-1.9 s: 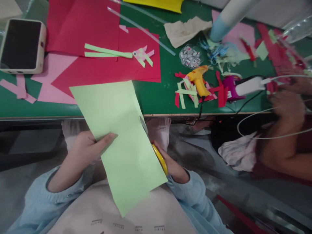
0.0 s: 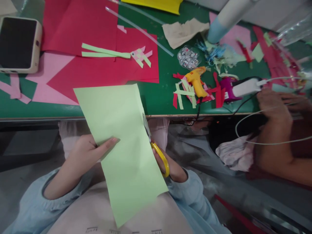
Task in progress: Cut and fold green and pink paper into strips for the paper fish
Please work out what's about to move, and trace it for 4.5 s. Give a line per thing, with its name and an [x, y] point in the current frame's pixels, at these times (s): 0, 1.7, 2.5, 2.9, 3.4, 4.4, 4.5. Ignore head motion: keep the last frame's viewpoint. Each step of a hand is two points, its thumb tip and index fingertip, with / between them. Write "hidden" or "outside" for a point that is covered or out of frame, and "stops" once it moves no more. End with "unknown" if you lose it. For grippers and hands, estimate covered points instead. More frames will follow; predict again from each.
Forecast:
light green paper sheet: [124, 148] [126, 155] [126, 157] stops
left hand: [117, 140]/[114, 145] [106, 126]/[107, 127] [111, 130]/[110, 130] [111, 129]/[109, 129] [112, 129]/[109, 129] [114, 132]/[112, 131] [113, 132]/[111, 133]
right hand: [150, 148]/[141, 138] [145, 161]/[143, 144] [150, 154]/[143, 142] [149, 158]/[142, 143] [146, 159]/[143, 143] [149, 159]/[143, 141] [148, 160]/[143, 142]

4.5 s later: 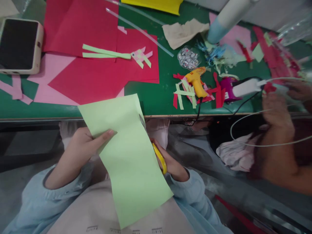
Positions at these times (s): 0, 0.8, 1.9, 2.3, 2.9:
left hand: [114, 132]/[112, 133] [117, 135]/[116, 136] [116, 134]/[115, 135] [119, 136]/[116, 139] [120, 137]/[116, 140]
right hand: [149, 160]/[144, 142] [153, 152]/[144, 141] [148, 156]/[145, 142] [152, 151]/[142, 140] [151, 157]/[144, 140]

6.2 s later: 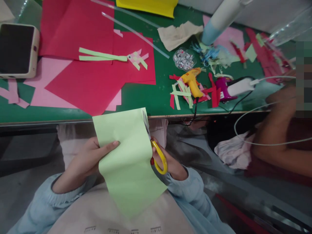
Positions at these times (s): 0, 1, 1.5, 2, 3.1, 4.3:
light green paper sheet: [128, 159] [128, 159] [128, 159] [129, 150] [125, 152] [126, 151]
scissors with yellow and red handles: [151, 140] [151, 139] [150, 140] [146, 140] [140, 142] [141, 141]
left hand: [120, 143]/[120, 144] [121, 142]/[121, 144] [120, 142]/[120, 145] [97, 126]/[92, 128] [121, 117]/[117, 124] [123, 118]/[118, 126]
right hand: [150, 147]/[142, 141] [150, 145]/[144, 142] [150, 146]/[144, 142] [144, 149]/[141, 142] [144, 154]/[133, 147] [146, 152]/[135, 145]

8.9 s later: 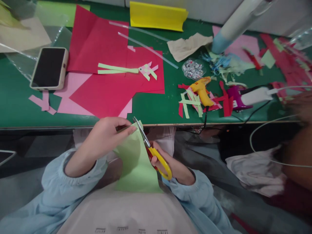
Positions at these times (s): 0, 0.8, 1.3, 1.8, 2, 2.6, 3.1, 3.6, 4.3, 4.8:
light green paper sheet: [135, 159] [135, 159] [137, 157] [135, 148] [134, 141] [132, 132] [131, 133] [129, 132] [117, 110] [121, 111]
scissors with yellow and red handles: [148, 146] [149, 146] [165, 144] [173, 100] [170, 97] [168, 96] stops
long light green paper strip: hidden hidden hidden hidden hidden hidden [133, 112] [136, 109] [232, 68] [252, 56]
left hand: [135, 127]/[129, 135] [135, 126]/[130, 133] [124, 118]/[115, 128] [118, 109]/[114, 118] [119, 105]/[115, 113] [125, 103]/[121, 112] [128, 103]/[124, 113] [124, 100]/[121, 109] [71, 67]/[68, 69] [99, 117]/[103, 106]
right hand: [147, 155]/[144, 148] [153, 156]/[143, 152] [163, 152]/[159, 141] [174, 114]/[182, 99] [172, 108]/[180, 96] [142, 95]/[138, 92] [126, 101]/[128, 105] [131, 95]/[133, 100] unknown

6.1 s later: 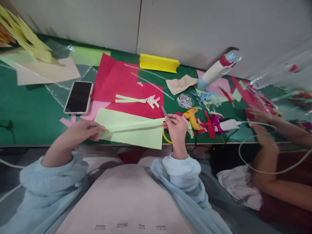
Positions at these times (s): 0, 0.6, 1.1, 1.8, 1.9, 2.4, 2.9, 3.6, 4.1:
long light green paper strip: [134, 125] [132, 127] [140, 127] [145, 123] [145, 120] [139, 114] [141, 114] [142, 117] [138, 123]
left hand: [105, 128]/[104, 132] [95, 130]/[95, 131] [105, 132]/[107, 131] [118, 141]/[122, 137] [121, 143]/[124, 138] [119, 147]/[125, 139] [117, 148]/[125, 140] [117, 147]/[124, 140] [120, 143]/[125, 139]
right hand: [165, 115]/[168, 116] [168, 118]/[171, 119] [173, 115]/[169, 118] [169, 116]/[169, 116] [161, 118]/[160, 118] [125, 132]/[124, 134] [125, 132]/[122, 132] [124, 131]/[123, 132] [141, 114]/[140, 111]

